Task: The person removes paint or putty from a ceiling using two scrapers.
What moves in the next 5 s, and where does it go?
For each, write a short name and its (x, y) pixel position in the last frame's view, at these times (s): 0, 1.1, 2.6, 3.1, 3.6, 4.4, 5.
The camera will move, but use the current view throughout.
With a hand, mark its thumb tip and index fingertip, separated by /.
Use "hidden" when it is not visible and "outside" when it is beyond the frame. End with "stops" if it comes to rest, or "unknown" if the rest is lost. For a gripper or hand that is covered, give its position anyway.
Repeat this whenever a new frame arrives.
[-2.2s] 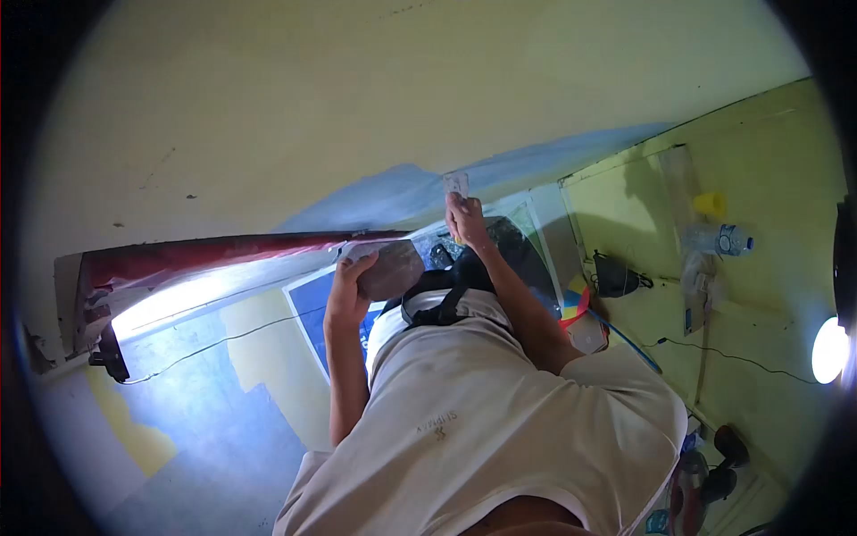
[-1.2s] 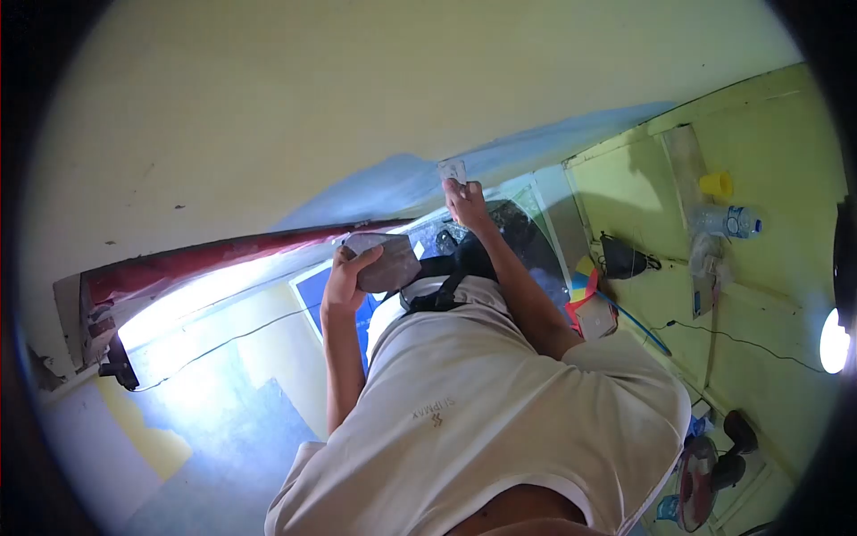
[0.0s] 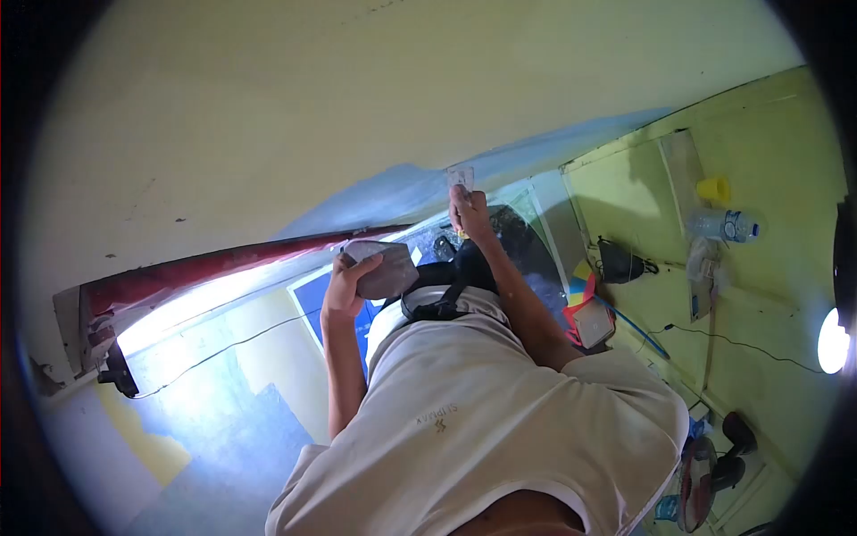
right hand: (454, 188)/(460, 218) (450, 190)/(457, 221) (444, 188)/(451, 218) (437, 193)/(446, 223) (442, 190)/(452, 219) stops

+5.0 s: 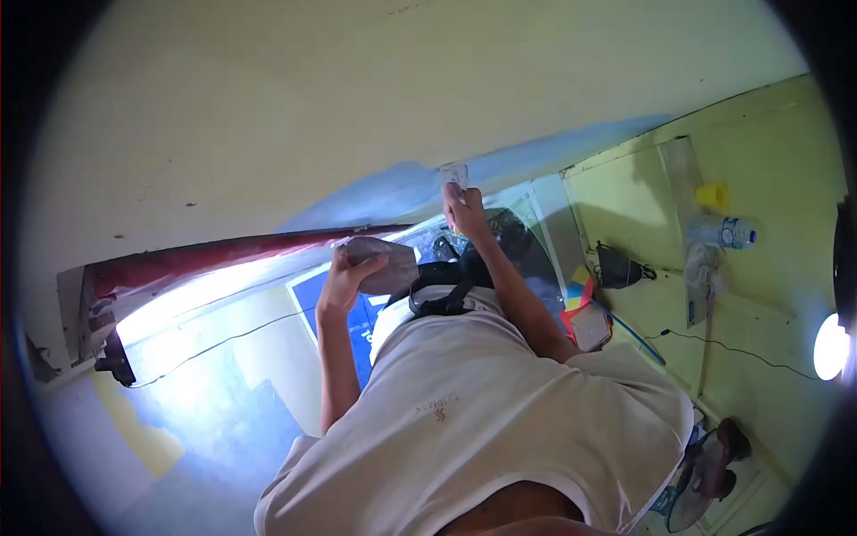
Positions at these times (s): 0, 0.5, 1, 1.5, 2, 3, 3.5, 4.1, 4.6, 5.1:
narrow metal scraper with yellow handle: (455, 186) (449, 188) (445, 189) (445, 187) (442, 186) (437, 183) (432, 181) (422, 188) stops
left hand: (384, 260)/(384, 249) (382, 262)/(381, 250) (379, 267)/(378, 258) (379, 265)/(379, 254) (381, 267)/(381, 256) (387, 268)/(385, 258) (388, 268)/(385, 258) (377, 255)/(377, 246) (363, 255)/(364, 246) (360, 253)/(364, 248)
right hand: (445, 187)/(452, 215) (439, 185)/(449, 214) (434, 189)/(444, 218) (434, 190)/(440, 218) (430, 190)/(440, 220) (425, 183)/(434, 214) (422, 184)/(434, 218) (407, 190)/(425, 224) (404, 193)/(429, 228) (412, 194)/(434, 227)

